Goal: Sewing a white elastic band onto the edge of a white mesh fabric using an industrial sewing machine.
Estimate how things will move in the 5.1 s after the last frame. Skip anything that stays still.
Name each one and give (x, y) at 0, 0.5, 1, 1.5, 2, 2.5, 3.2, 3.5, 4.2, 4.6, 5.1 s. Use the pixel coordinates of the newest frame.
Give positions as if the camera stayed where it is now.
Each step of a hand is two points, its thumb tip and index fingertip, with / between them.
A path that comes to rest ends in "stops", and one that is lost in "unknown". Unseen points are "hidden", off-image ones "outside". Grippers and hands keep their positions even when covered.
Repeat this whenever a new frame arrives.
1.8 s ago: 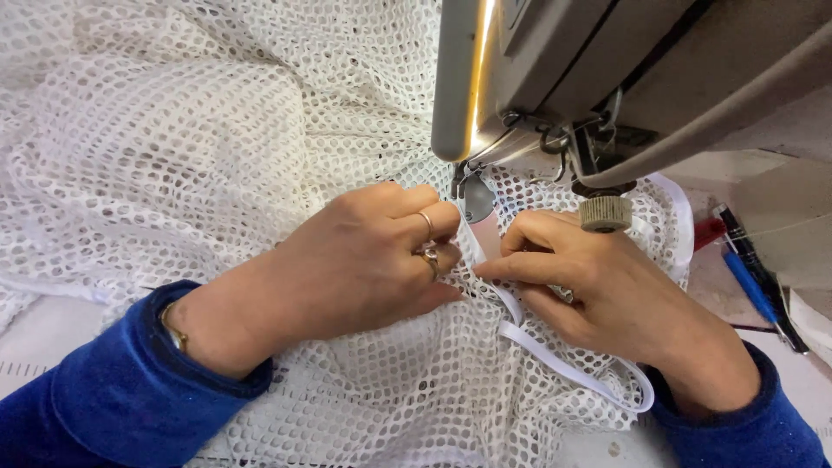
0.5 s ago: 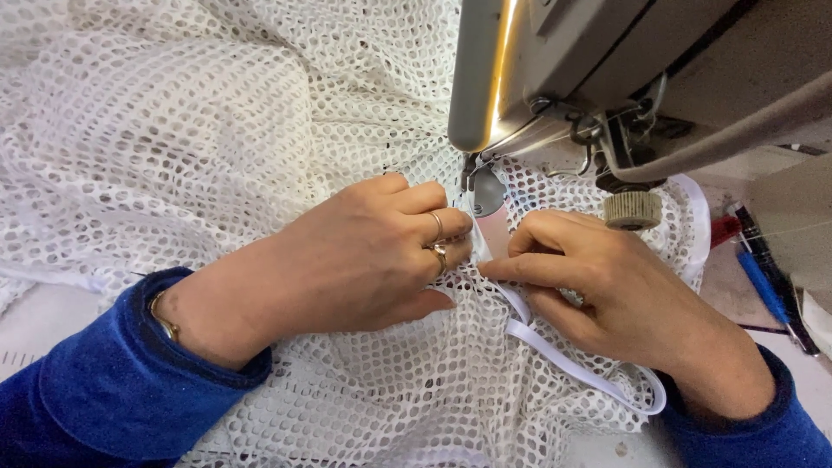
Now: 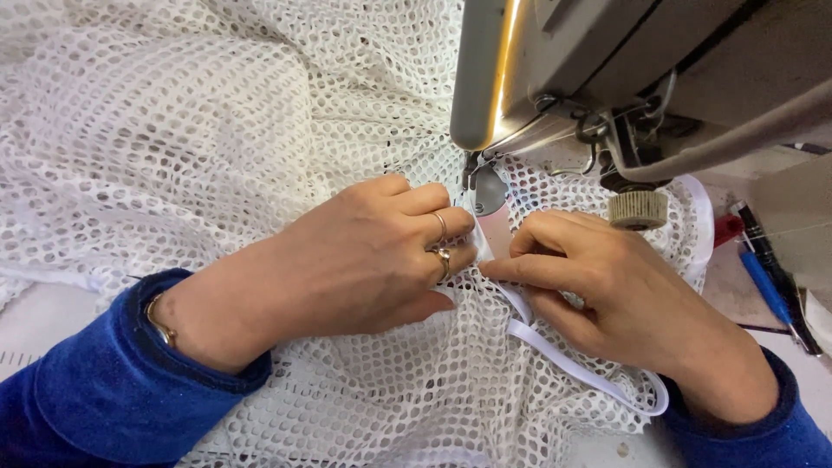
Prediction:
white mesh fabric: (315, 175) (312, 172) (309, 167) (308, 165) (308, 171) (310, 173) (306, 164) (306, 161) (304, 158) (306, 157) (291, 156)
white elastic band: (520, 329) (521, 328) (521, 327) (523, 329) (523, 332) (521, 332) (518, 333) (515, 329) (515, 321) (516, 318) (495, 315)
left hand: (452, 318)/(448, 262) (453, 316)/(449, 258) (459, 298)/(428, 259) (452, 305)/(451, 239) (461, 292)/(440, 259) (458, 281)/(439, 255) (449, 252)/(432, 262) (443, 252)/(434, 252) (441, 243)/(440, 237) (445, 235)/(432, 237) (436, 241)/(445, 221)
right hand: (520, 281)/(489, 276) (525, 256)/(482, 252) (513, 263)/(483, 249) (521, 227)/(487, 210) (504, 234)/(472, 207) (497, 235)/(472, 207) (493, 236)/(469, 209) (492, 233)/(468, 201) (492, 235)/(468, 201) (491, 239)/(469, 211) (504, 246)/(476, 221)

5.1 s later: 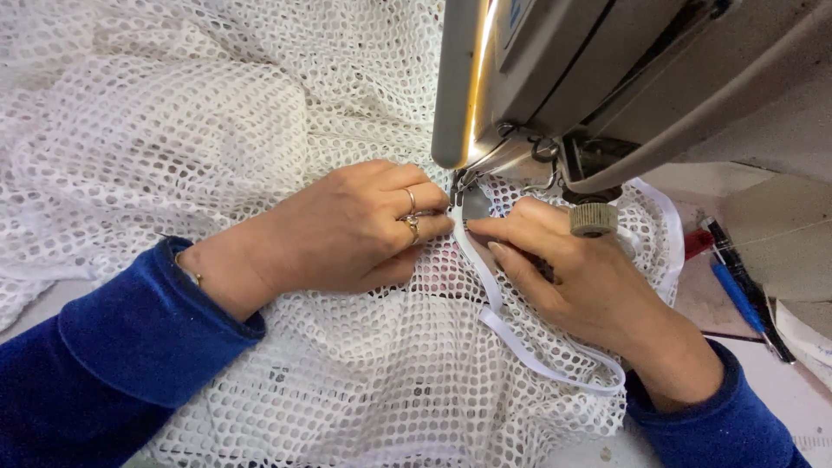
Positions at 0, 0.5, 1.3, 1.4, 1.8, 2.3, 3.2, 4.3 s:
white mesh fabric: (302, 169) (303, 199) stops
white elastic band: (491, 316) (492, 317) (511, 240) (511, 240) (476, 249) (488, 246) (484, 253) (481, 255)
left hand: (434, 246)/(442, 228) (432, 288)/(427, 275) (412, 335)/(454, 288) (415, 334)/(452, 291) (424, 309)/(442, 278) (419, 318)/(449, 277) (429, 321)/(456, 246) (444, 292)/(447, 239)
right hand: (497, 250)/(471, 229) (477, 352)/(465, 262) (566, 290)/(522, 266) (567, 287)/(529, 269) (496, 290)/(488, 260) (504, 278)/(505, 252) (511, 264)/(509, 264) (504, 266)/(499, 264)

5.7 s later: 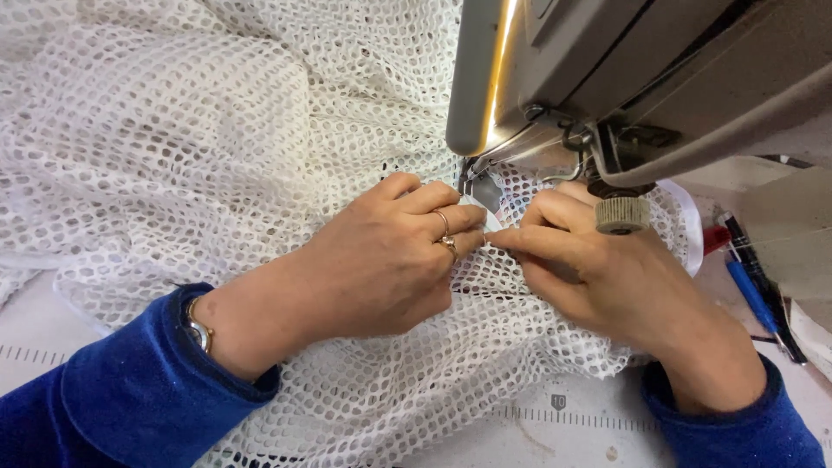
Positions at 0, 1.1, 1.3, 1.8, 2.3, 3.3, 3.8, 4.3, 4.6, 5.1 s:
left hand: (446, 274)/(473, 243) (474, 255)/(431, 264) (474, 258)/(437, 258) (453, 247)/(424, 261) (480, 239)/(430, 261) (458, 238)/(446, 261) (466, 236)/(440, 262) (464, 257)/(434, 246) (469, 266)/(458, 247) (464, 271)/(458, 245)
right hand: (528, 267)/(493, 247) (496, 301)/(489, 279) (495, 303)/(492, 282) (493, 309)/(503, 295) (495, 309)/(502, 291) (504, 305)/(515, 294) (505, 312)/(505, 278) (506, 307)/(501, 278) (503, 307)/(495, 278) (524, 249)/(493, 229)

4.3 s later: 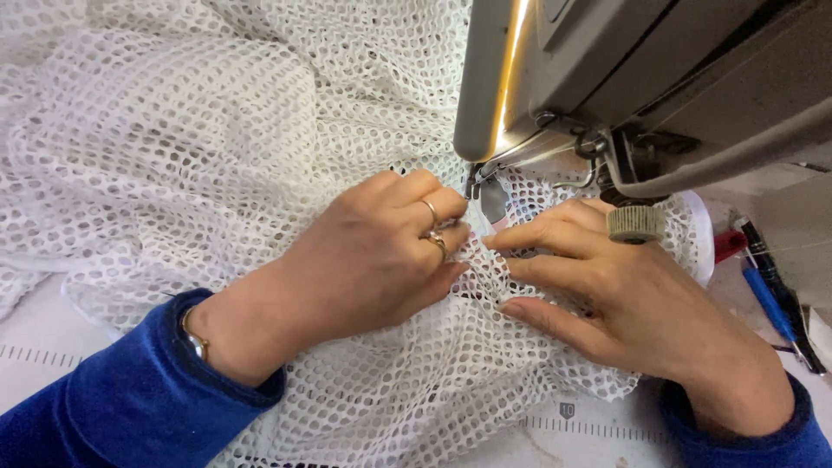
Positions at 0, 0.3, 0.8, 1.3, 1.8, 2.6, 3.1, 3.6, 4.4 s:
white mesh fabric: (315, 177) (313, 178) (313, 175) (314, 175) (314, 174) (309, 179) (307, 170) (308, 169) (304, 164)
white elastic band: (482, 226) (485, 227) (496, 242) (486, 233) (481, 218) (478, 225) (477, 249) stops
left hand: (467, 264)/(437, 252) (472, 272)/(461, 253) (467, 277)/(462, 251) (468, 269)/(459, 249) (471, 263)/(471, 244) (462, 270)/(466, 252) (449, 262)/(463, 239) (451, 257)/(456, 239) (453, 250)/(448, 236)
right hand: (510, 314)/(505, 284) (507, 315)/(499, 284) (529, 256)/(497, 235) (520, 260)/(484, 234) (519, 262)/(489, 239) (505, 273)/(483, 249) (482, 281)/(467, 236) (480, 282)/(471, 236) (476, 285)/(467, 228)

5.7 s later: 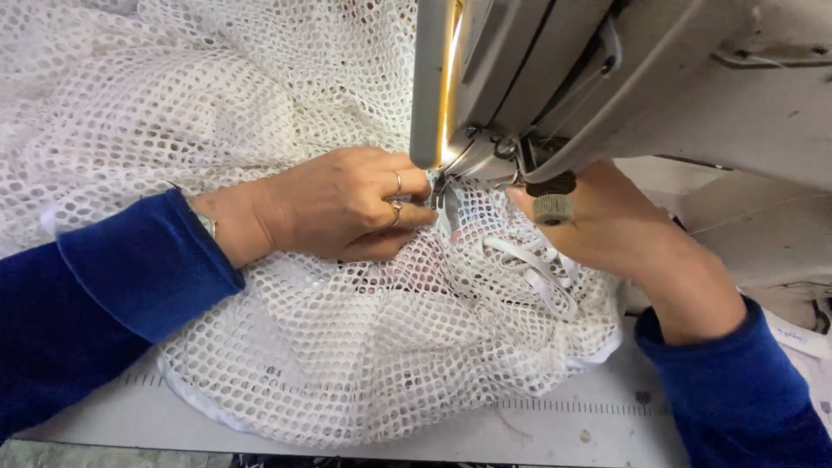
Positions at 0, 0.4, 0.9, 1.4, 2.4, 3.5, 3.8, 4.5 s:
white mesh fabric: (299, 149) (291, 178) (315, 165) (343, 157) (329, 147) (321, 137) stops
white elastic band: (526, 263) (566, 267) (566, 267) (566, 267) (563, 257) (554, 247) (553, 251) (550, 256)
left hand: (420, 230)/(423, 220) (376, 339)/(355, 245) (306, 140)/(289, 42) (331, 44)/outside (460, 296)/(434, 243) (454, 176)/(427, 191) (456, 188)/(431, 195) (463, 224)/(444, 197)
right hand: (511, 196)/(540, 215) (532, 197)/(539, 193) (596, 187)/(603, 185) (610, 196)/(613, 188) (503, 237)/(504, 227) (501, 261)/(503, 241) (501, 264)/(507, 256) (494, 262)/(498, 257)

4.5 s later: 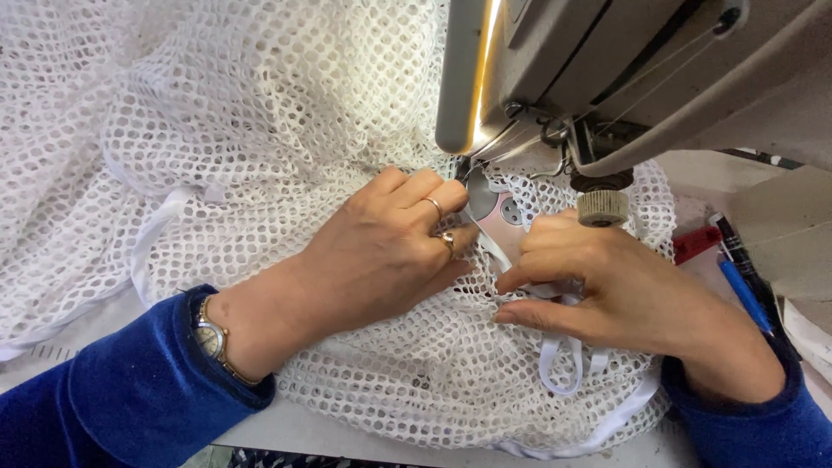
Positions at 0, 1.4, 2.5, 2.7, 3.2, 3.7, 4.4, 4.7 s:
left hand: (470, 266)/(450, 239) (454, 229)/(437, 259) (434, 290)/(452, 221) (413, 271)/(438, 249) (416, 275)/(450, 248) (418, 276)/(447, 250) (414, 268)/(446, 249) (412, 267)/(453, 245)
right hand: (499, 324)/(505, 309) (493, 286)/(492, 278) (482, 297)/(485, 274) (483, 300)/(488, 279) (486, 305)/(481, 272) (484, 299)/(484, 275) (484, 299)/(484, 275) (483, 299)/(491, 281)

